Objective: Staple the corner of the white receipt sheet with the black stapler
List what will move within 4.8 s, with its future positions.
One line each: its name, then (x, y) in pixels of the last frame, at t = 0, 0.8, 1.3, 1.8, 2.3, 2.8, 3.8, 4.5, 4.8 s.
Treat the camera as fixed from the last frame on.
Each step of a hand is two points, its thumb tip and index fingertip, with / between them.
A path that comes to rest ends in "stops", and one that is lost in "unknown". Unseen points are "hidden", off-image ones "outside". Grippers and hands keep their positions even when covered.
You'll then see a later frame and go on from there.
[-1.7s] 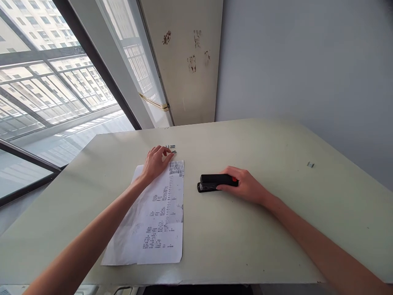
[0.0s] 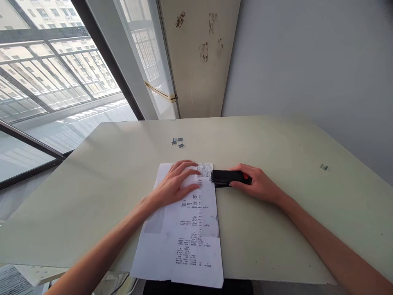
black stapler: (231, 178) (222, 182) (218, 182) stops
white printed receipt sheet: (184, 220) (180, 229) (179, 229) (179, 226) stops
left hand: (199, 186)/(202, 177) (205, 209)/(213, 191) stops
right hand: (230, 181)/(228, 176) (214, 158)/(213, 165) (210, 162)/(207, 165) (210, 164)/(206, 165) stops

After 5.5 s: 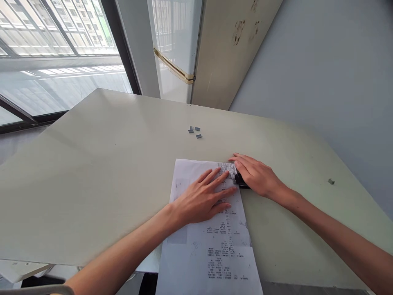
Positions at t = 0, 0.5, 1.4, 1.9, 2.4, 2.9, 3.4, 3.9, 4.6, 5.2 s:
black stapler: (241, 181) (234, 181) (246, 176) (249, 178) (249, 177) (251, 176) (252, 176) (251, 177) (249, 176) (250, 171)
white printed receipt sheet: (208, 225) (207, 225) (204, 228) (202, 224) (199, 220) (188, 206) (190, 203) stops
left hand: (231, 207)/(237, 191) (231, 208)/(237, 190) (224, 203)/(231, 187) unknown
right hand: (238, 162)/(228, 162) (232, 165)/(227, 156) (246, 157)/(234, 160) (262, 167)/(254, 178) (261, 166)/(256, 179) (262, 159)/(253, 170) (262, 159)/(253, 170) (264, 158)/(256, 159) (262, 157)/(252, 160) (248, 174)/(244, 168)

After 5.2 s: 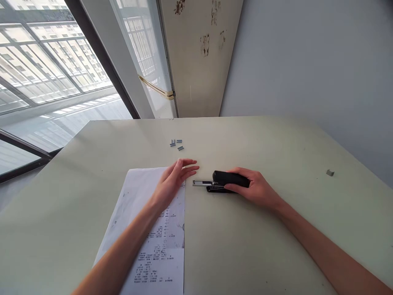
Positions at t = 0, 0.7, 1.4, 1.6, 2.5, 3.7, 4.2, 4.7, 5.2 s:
black stapler: (228, 181) (225, 200) (225, 204) (225, 208) (229, 183) (229, 183) (229, 185) (231, 188) (232, 187)
left hand: (182, 159)/(194, 163) (183, 162)/(200, 166) (192, 173)/(198, 166) (193, 180)/(196, 165) (194, 172)/(196, 161) (201, 182)/(198, 173) (195, 186)/(193, 181) (198, 190)/(196, 185) (181, 195)/(164, 193)
right hand: (225, 186)/(223, 178) (219, 184)/(212, 192) (218, 187)/(211, 196) (218, 192)/(208, 194) (227, 180)/(226, 168) (234, 180)/(224, 173) (249, 177)/(236, 176) (235, 192)/(232, 186) (235, 191)/(231, 184)

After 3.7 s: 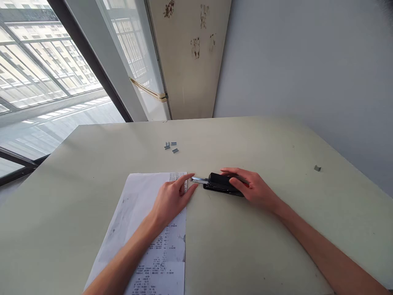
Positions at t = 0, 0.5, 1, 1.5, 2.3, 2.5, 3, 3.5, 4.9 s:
black stapler: (224, 184) (225, 186) (227, 188) (228, 187) (179, 164) stops
white printed receipt sheet: (149, 233) (149, 233) (149, 233) (149, 233) (149, 233) (149, 233) (157, 254) (311, 208) (292, 198)
left hand: (197, 184)/(194, 175) (192, 189)/(189, 183) (194, 192)/(192, 188) (178, 199)/(160, 198) (162, 224)/(142, 230) (165, 224)/(145, 229) (171, 222)/(151, 227) (165, 181)/(152, 197) (156, 172)/(174, 171)
right hand: (229, 181)/(220, 174) (243, 177)/(231, 176) (231, 192)/(227, 187) (230, 192)/(227, 185) (182, 170)/(181, 160) (190, 177)/(186, 164) (183, 225)/(175, 208) (267, 203)/(257, 182) (171, 204)/(163, 194)

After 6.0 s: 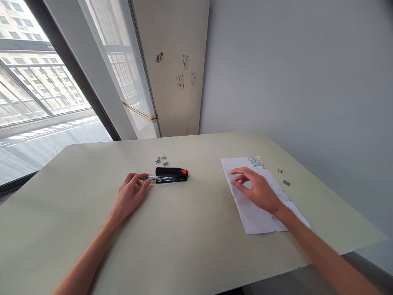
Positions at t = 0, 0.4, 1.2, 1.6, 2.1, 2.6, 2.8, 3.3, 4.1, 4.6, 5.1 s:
black stapler: (171, 175) (174, 179) (173, 182) (174, 181) (174, 182) (174, 183) (174, 184) (175, 186) (175, 192) stops
left hand: (150, 180)/(149, 176) (152, 190)/(151, 191) (152, 194)/(153, 194) (147, 194)/(147, 193) (156, 193)/(156, 194) (146, 192)/(147, 192) (153, 192)/(152, 193) (147, 202)/(149, 199) (161, 206)/(158, 199) (163, 202)/(158, 199) (164, 202)/(158, 198)
right hand: (234, 181)/(231, 175) (186, 169)/(181, 174) (185, 171)/(181, 174) (185, 171)/(181, 175) (178, 183)/(182, 176) (177, 186)/(181, 178) (176, 188)/(181, 179) (177, 190)/(181, 181) (178, 196)/(181, 186) stops

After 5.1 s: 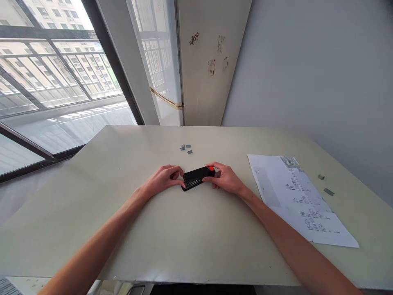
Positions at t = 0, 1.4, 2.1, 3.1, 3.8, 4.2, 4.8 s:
black stapler: (198, 177) (200, 180) (269, 185) (281, 183) (244, 170) (200, 158) (183, 151)
left hand: (187, 184)/(182, 179) (159, 178)/(158, 186) (164, 180)/(162, 188) (235, 201)/(230, 206) (232, 201)/(230, 205) (231, 205)/(230, 209) (227, 205)/(227, 210)
right hand: (202, 180)/(204, 171) (202, 186)/(205, 178) (267, 193)/(270, 193) (278, 187)/(279, 192) (241, 175)/(244, 177) (201, 163)/(204, 160) (257, 171)/(253, 161)

